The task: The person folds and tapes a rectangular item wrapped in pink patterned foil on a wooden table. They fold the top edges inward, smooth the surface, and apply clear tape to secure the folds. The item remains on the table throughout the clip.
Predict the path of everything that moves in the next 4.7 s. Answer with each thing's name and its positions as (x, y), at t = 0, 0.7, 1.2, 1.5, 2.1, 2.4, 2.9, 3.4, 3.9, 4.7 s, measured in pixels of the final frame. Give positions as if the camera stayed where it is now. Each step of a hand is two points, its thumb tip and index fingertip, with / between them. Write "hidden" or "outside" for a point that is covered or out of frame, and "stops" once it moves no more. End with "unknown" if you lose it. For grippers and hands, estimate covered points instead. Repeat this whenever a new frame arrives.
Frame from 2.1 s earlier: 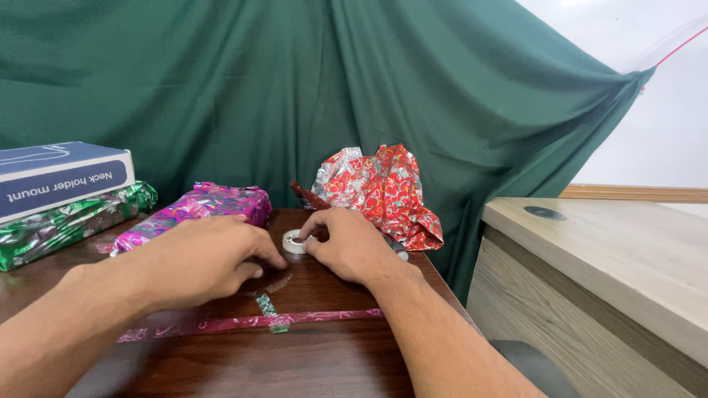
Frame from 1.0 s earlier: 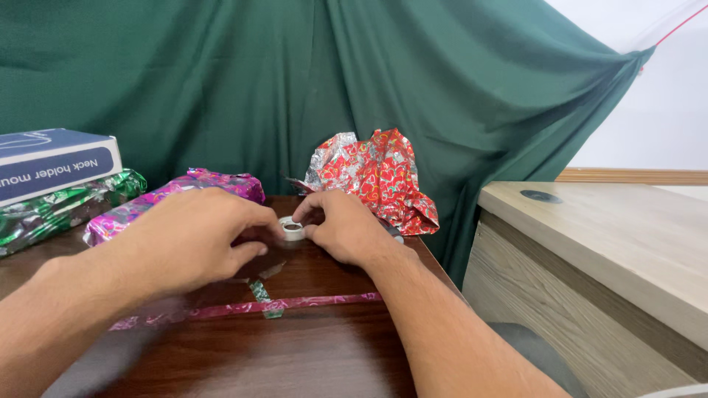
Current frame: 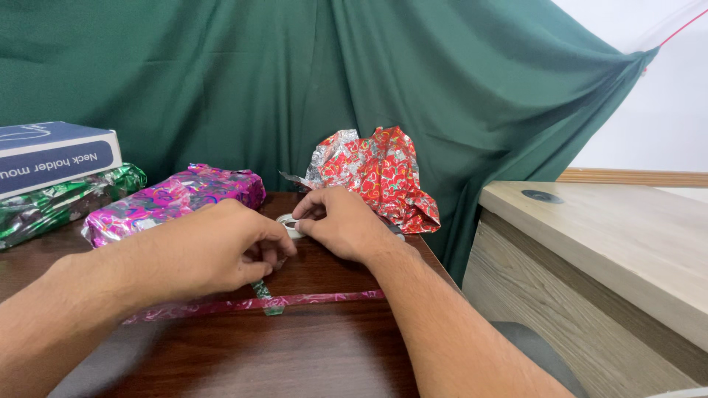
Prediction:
pink foil-wrapped gift: (177, 210) (177, 210) (177, 210) (177, 210) (177, 210) (177, 210) (198, 177) (225, 150) (218, 156) (209, 151)
small piece of clear tape: (275, 265) (277, 260) (261, 229) (249, 207) (248, 205) (275, 189) (283, 178) (310, 131) (294, 132) (287, 150)
left hand: (260, 267)/(287, 252) (263, 264)/(287, 245) (261, 225)/(254, 198) (244, 205)/(235, 179) (239, 204)/(231, 179) (220, 196)/(171, 158) (207, 200)/(144, 121) (224, 206)/(163, 88) (227, 220)/(175, 99) (221, 219)/(181, 81)
right hand: (300, 225)/(300, 220) (300, 219)/(298, 215) (284, 190)/(279, 197) (255, 213)/(250, 189) (260, 207)/(255, 196) (279, 189)/(273, 182) (289, 184)/(282, 179) (319, 132)/(315, 128) (305, 135)/(296, 123) (297, 147)/(291, 141)

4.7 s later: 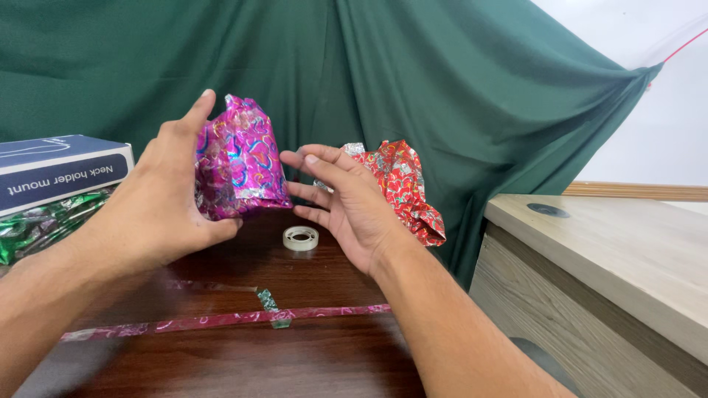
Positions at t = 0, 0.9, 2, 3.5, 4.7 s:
pink foil-wrapped gift: (236, 163) (221, 203) (200, 209) (196, 214) (196, 215)
small piece of clear tape: (301, 159) (296, 168) (283, 171) hidden hidden
left hand: (235, 225)/(201, 92) (257, 228)/(256, 137) (268, 226)/(266, 178) (262, 223)/(259, 182) (261, 225)/(260, 181)
right hand: (311, 156)/(305, 150) (307, 169)/(300, 164) (292, 173)/(285, 171) (269, 194)/(268, 187) (268, 198)/(264, 185)

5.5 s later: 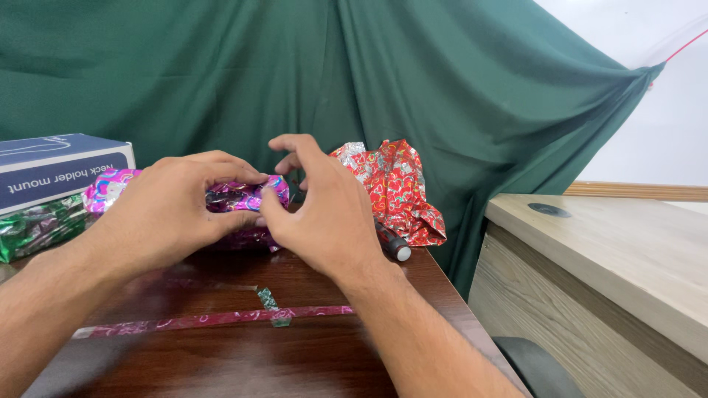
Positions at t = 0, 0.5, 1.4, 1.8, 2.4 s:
left hand: (258, 216)/(261, 181) (257, 211)/(260, 175) (258, 222)/(264, 186) (265, 222)/(261, 183) (265, 209)/(268, 168)
right hand: (265, 193)/(278, 144) (271, 194)/(264, 169) (290, 192)/(275, 155) (292, 178)/(294, 162) (311, 178)/(324, 164)

